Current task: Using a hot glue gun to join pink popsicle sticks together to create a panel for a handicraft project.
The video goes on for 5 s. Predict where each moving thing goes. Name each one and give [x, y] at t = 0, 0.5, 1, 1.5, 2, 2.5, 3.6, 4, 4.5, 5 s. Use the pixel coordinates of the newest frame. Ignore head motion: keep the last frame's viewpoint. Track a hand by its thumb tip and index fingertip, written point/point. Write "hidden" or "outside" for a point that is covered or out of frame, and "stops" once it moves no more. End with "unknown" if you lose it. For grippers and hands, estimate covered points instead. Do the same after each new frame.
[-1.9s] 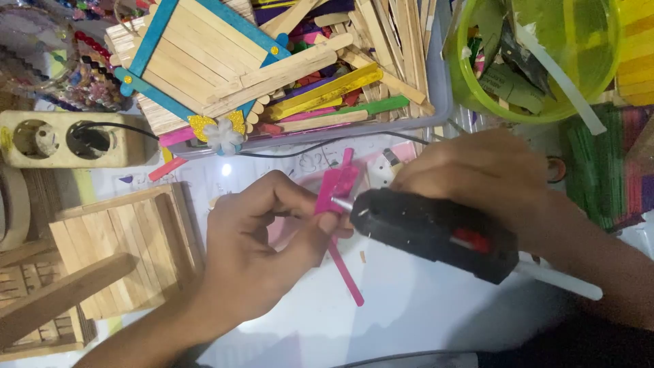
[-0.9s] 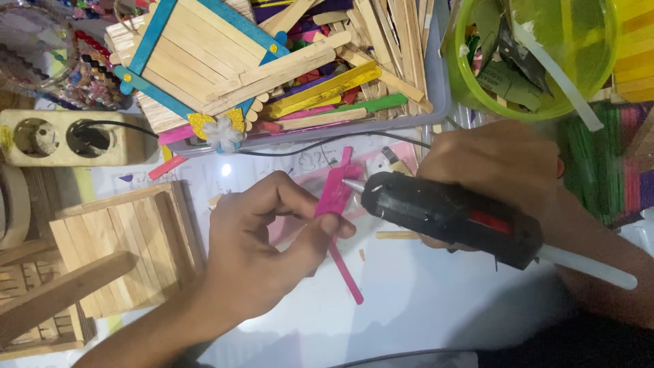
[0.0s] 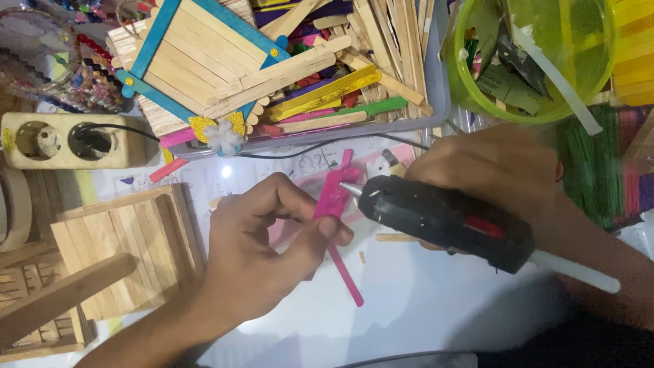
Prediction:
black hot glue gun: [446, 220] [431, 230] [442, 220] [444, 220] [450, 222] [450, 224] [435, 230] [424, 228] [427, 222] [430, 221]
pink popsicle stick panel: [331, 202] [327, 208] [326, 215] [326, 215] [327, 214] [327, 214] [327, 210] [329, 203] stops
left hand: [335, 219]/[324, 225] [333, 220]/[327, 228] [329, 223]/[325, 235] [330, 226]/[327, 226] [330, 224]/[324, 227] [328, 224]/[325, 230] [330, 222]/[327, 228] [332, 217]/[328, 221] [331, 219]/[329, 211] [329, 214]/[320, 219]
right hand: [408, 223]/[414, 199] [404, 214]/[398, 197] [403, 208]/[401, 193] [406, 210]/[405, 195] [413, 233]/[414, 202] [408, 225]/[412, 213] [402, 211]/[399, 197] [397, 220]/[396, 191] [396, 212]/[397, 181] [396, 208]/[395, 185]

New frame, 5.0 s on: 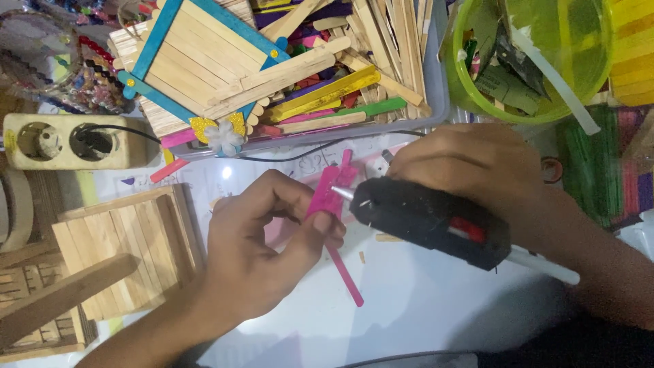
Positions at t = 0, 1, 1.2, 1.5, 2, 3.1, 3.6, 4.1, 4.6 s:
black hot glue gun: [429, 221] [429, 226] [422, 233] [432, 226] [439, 218] [443, 208] [459, 211] [443, 185] [442, 182]
pink popsicle stick panel: [326, 201] [327, 206] [328, 206] [327, 206] [326, 206] [327, 204] [331, 202] [358, 206] [359, 205]
left hand: [328, 214]/[320, 219] [328, 220]/[320, 225] [330, 221]/[322, 225] [328, 220]/[320, 228] [328, 221]/[320, 229] [325, 218]/[317, 227] [330, 217]/[324, 224] [358, 230]/[350, 228] [349, 216]/[345, 220]
right hand: [395, 207]/[394, 185] [395, 215]/[398, 198] [391, 215]/[388, 197] [397, 209]/[398, 194] [396, 218]/[402, 187] [408, 208]/[417, 180] [420, 203]/[414, 178] [402, 193]/[396, 186] [398, 195]/[397, 178]

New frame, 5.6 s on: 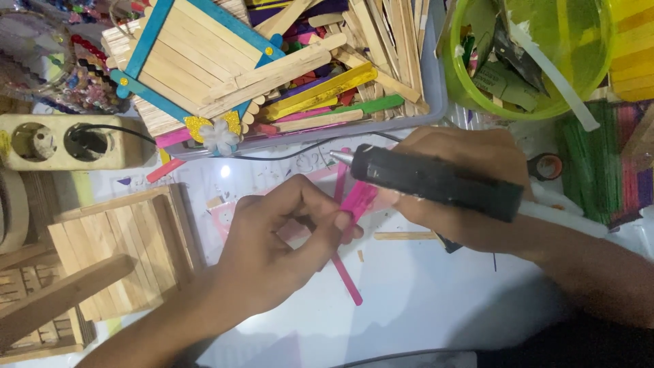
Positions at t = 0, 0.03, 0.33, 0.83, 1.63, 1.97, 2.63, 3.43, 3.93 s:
black hot glue gun: [436, 182] [439, 180] [481, 139] [511, 108] [517, 155] [409, 224] [409, 224] [419, 226] [426, 220]
pink popsicle stick panel: [355, 205] [355, 204] [372, 186] [370, 172] [350, 140] [310, 171] [321, 181] [325, 188] [325, 191]
left hand: [345, 218]/[343, 223] [345, 218]/[344, 220] [341, 214]/[344, 212] [348, 225]/[350, 195] [319, 214]/[327, 203] [308, 236]/[309, 222] [312, 245]/[308, 240] [314, 250]/[312, 244] [314, 254]/[312, 248]
right hand: [394, 194]/[391, 176] [394, 192]/[393, 180] [420, 160]/[420, 148] [436, 124]/[437, 159] [436, 155]/[429, 146] [379, 221]/[388, 208] [373, 218]/[397, 208] [387, 223]/[402, 212] [391, 223]/[402, 205]

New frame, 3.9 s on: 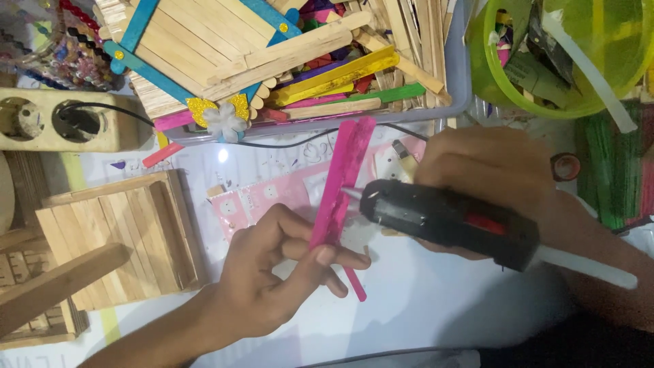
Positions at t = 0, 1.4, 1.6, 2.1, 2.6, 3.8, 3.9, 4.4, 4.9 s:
black hot glue gun: [449, 222] [446, 207] [451, 203] [450, 207] [441, 215] [442, 206] [440, 212] [410, 211] [409, 227]
pink popsicle stick panel: [341, 186] [333, 183] [336, 186] [339, 188] [336, 188] [332, 191] [333, 195] [323, 182] [269, 148]
left hand: [327, 255]/[324, 247] [319, 253]/[311, 247] [320, 256]/[312, 250] [319, 256]/[313, 250] [320, 257]/[315, 252] [322, 256]/[316, 255] [320, 253]/[317, 253] [322, 240]/[324, 208] [285, 221]/[291, 199]
right hand: [410, 223]/[422, 204] [419, 216]/[413, 196] [422, 215]/[414, 193] [430, 212]/[416, 179] [414, 212]/[407, 186] [418, 197]/[412, 175] [413, 216]/[412, 177] [396, 215]/[391, 197] [442, 219]/[403, 192]

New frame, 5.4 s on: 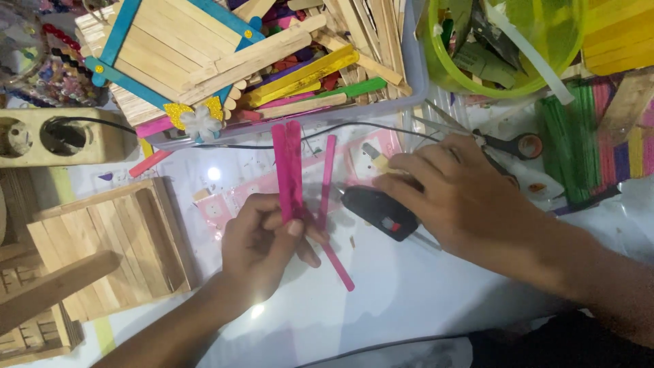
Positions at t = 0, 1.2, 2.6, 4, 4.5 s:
black hot glue gun: [382, 211] [365, 199] stops
pink popsicle stick panel: [289, 174] [315, 175] [310, 186] [370, 245] [364, 228]
left hand: [296, 226]/[301, 212] [311, 219]/[312, 212] [309, 215]/[311, 215] [333, 265]/[316, 245] [330, 264]/[309, 239]
right hand: [410, 200]/[380, 183] [319, 191]/[323, 197] [314, 201]/[327, 208] [420, 199]/[387, 179] [399, 235]/[402, 203]

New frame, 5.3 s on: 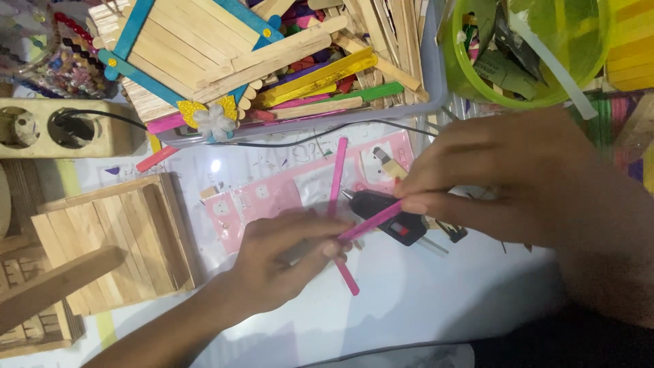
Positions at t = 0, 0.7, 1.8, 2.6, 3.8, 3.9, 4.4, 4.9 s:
pink popsicle stick panel: [368, 223] [348, 222] [346, 222] [342, 241] [326, 229] [326, 230] [326, 232] [328, 235]
left hand: [337, 246]/[352, 233] [349, 248]/[348, 232] [346, 256]/[349, 248] [331, 235]/[329, 236] [319, 224]/[311, 208] [321, 225]/[311, 202] [321, 225]/[316, 199] [321, 228]/[315, 205]
right hand: [407, 202]/[404, 200] [384, 189]/[372, 195] [382, 189]/[354, 205] [356, 212]/[355, 228] [348, 204]/[338, 211] [345, 212]/[337, 209] [342, 209]/[340, 210] [341, 210]/[342, 212]

